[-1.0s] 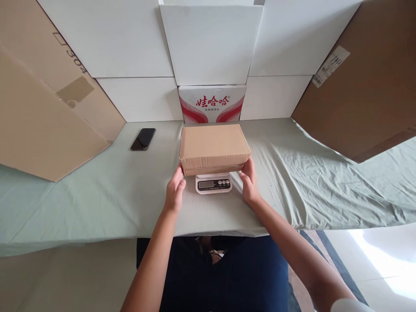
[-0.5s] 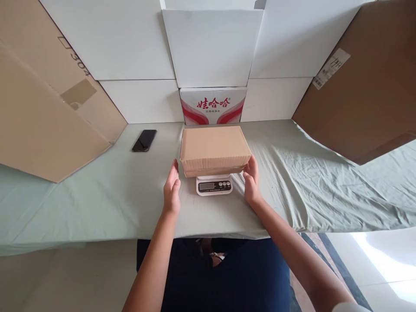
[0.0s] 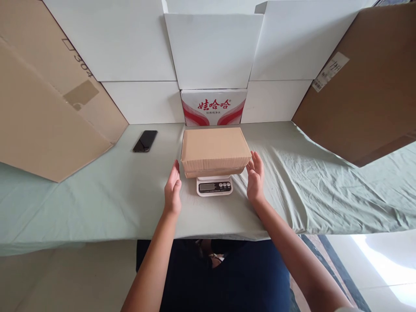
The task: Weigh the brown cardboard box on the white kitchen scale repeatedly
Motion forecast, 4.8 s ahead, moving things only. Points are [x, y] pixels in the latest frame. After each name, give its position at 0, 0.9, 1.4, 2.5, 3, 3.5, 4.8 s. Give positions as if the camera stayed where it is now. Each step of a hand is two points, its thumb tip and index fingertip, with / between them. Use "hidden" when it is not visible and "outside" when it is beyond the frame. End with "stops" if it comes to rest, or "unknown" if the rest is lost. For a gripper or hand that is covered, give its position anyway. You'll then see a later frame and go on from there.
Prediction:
small brown cardboard box: [215, 153] [215, 153] [215, 152] [212, 134] [212, 134] [213, 134] [213, 151]
left hand: [179, 178]/[175, 162] [181, 179]/[178, 162] [190, 184]/[182, 164] [184, 144]/[180, 137] [186, 145]/[182, 138] [191, 145]/[193, 138] [176, 182]/[178, 164]
right hand: [251, 169]/[254, 154] [252, 168]/[254, 153] [240, 171]/[240, 158] [234, 142]/[236, 135] [235, 141]/[235, 134] [230, 144]/[231, 135] [235, 173]/[240, 153]

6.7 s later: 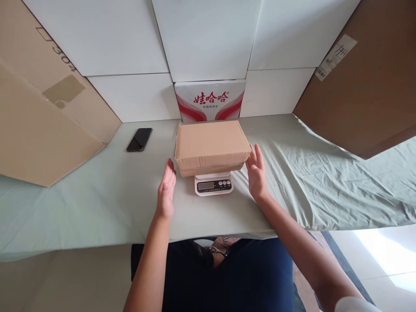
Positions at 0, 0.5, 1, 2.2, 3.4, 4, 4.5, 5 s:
small brown cardboard box: [212, 148] [212, 147] [207, 126] [208, 127] [214, 150] [214, 149] [214, 150] [219, 148]
left hand: [164, 182]/[170, 160] [170, 185]/[175, 161] [175, 131]/[182, 127] [180, 135]/[187, 131] [181, 180]/[183, 158] [175, 179]/[177, 156] [177, 180]/[180, 159] [183, 180]/[184, 159]
right hand: [251, 165]/[255, 145] [242, 166]/[239, 147] [228, 135]/[230, 124] [225, 136]/[226, 127] [238, 167]/[239, 149] [244, 163]/[250, 142] [248, 158]/[248, 143] [250, 156]/[244, 145]

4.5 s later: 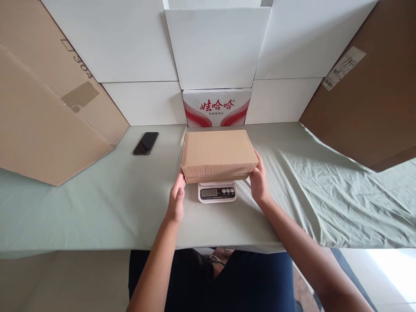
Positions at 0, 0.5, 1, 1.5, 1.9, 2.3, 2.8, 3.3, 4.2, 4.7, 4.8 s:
small brown cardboard box: [218, 157] [223, 155] [218, 127] [213, 136] [213, 136] [213, 135] [221, 144] [219, 155] stops
left hand: [180, 187]/[184, 165] [187, 186]/[188, 165] [189, 142]/[191, 134] [179, 143]/[181, 139] [176, 142]/[182, 138] [187, 144]/[192, 138] [183, 179]/[187, 158] [183, 186]/[187, 166] [184, 186]/[186, 167] [182, 188]/[182, 166] [184, 189]/[183, 167]
right hand: [253, 167]/[252, 151] [254, 164]/[248, 153] [240, 135]/[239, 124] [239, 140]/[238, 131] [240, 141]/[237, 132] [235, 140]/[232, 132] [249, 162]/[252, 142] [246, 172]/[250, 153] [245, 172]/[249, 152] [251, 168]/[254, 150] [251, 167]/[251, 150]

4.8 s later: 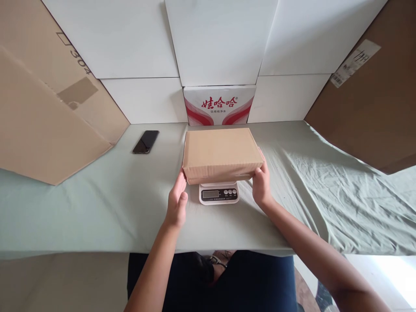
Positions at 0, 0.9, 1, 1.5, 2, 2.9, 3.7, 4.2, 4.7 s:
small brown cardboard box: [222, 156] [214, 134] [214, 134] [215, 135] [220, 137] [219, 156] [220, 142] [215, 131] [215, 136]
left hand: [184, 191]/[183, 167] [190, 145]/[191, 136] [186, 144]/[185, 136] [189, 144]/[194, 139] [182, 168]/[188, 151] [181, 189]/[184, 168] [181, 176]/[186, 154] [186, 144]/[190, 137] [157, 141]/[160, 137]
right hand: [255, 168]/[254, 150] [236, 138]/[243, 127] [241, 137]/[248, 127] [235, 140]/[233, 131] [244, 159]/[251, 136] [244, 173]/[247, 154] [250, 159]/[253, 139] [238, 139]/[239, 128] [257, 136]/[261, 130]

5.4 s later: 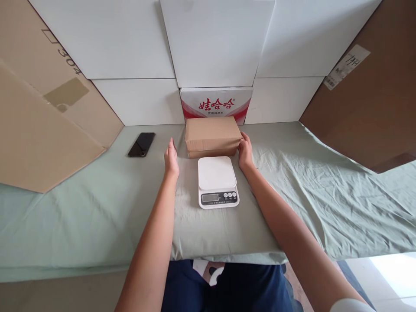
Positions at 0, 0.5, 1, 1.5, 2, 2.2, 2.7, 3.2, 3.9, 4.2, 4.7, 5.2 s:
small brown cardboard box: [213, 137] [212, 137] [211, 136] [213, 130] [218, 156] [217, 157] stops
left hand: [169, 142]/[172, 136] [184, 146]/[190, 141] [183, 146]/[191, 140] [177, 155]/[186, 139] [178, 189]/[186, 163] [176, 189]/[186, 165] [177, 192]/[185, 167] [168, 189]/[178, 164] [169, 185]/[178, 161] [169, 185]/[177, 161] [171, 185]/[182, 162] [171, 185]/[182, 162]
right hand: [240, 140]/[238, 132] [233, 143]/[232, 133] [231, 144]/[231, 133] [236, 144]/[234, 133] [244, 170]/[242, 159] [243, 172]/[241, 160] [245, 173]/[245, 158] [253, 168]/[256, 153] [265, 163]/[258, 152] [266, 162]/[258, 152] [265, 162]/[255, 154] [264, 161]/[255, 155]

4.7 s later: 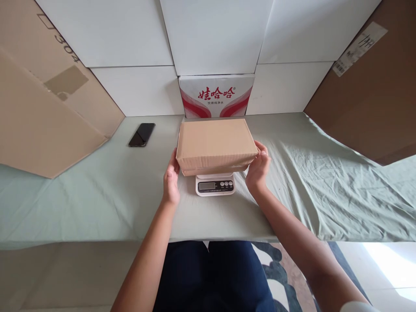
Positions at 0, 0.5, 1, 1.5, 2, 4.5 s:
small brown cardboard box: [216, 147] [216, 147] [216, 147] [216, 147] [218, 143] [213, 126]
left hand: [167, 171]/[179, 151] [168, 171]/[180, 151] [167, 171]/[179, 151] [167, 172]/[180, 151] [179, 164]/[186, 149] unknown
right hand: [262, 151]/[253, 144] [262, 150]/[254, 144] [262, 150]/[256, 145] [262, 150]/[255, 145] [254, 152]/[244, 147] [236, 132]/[233, 129]

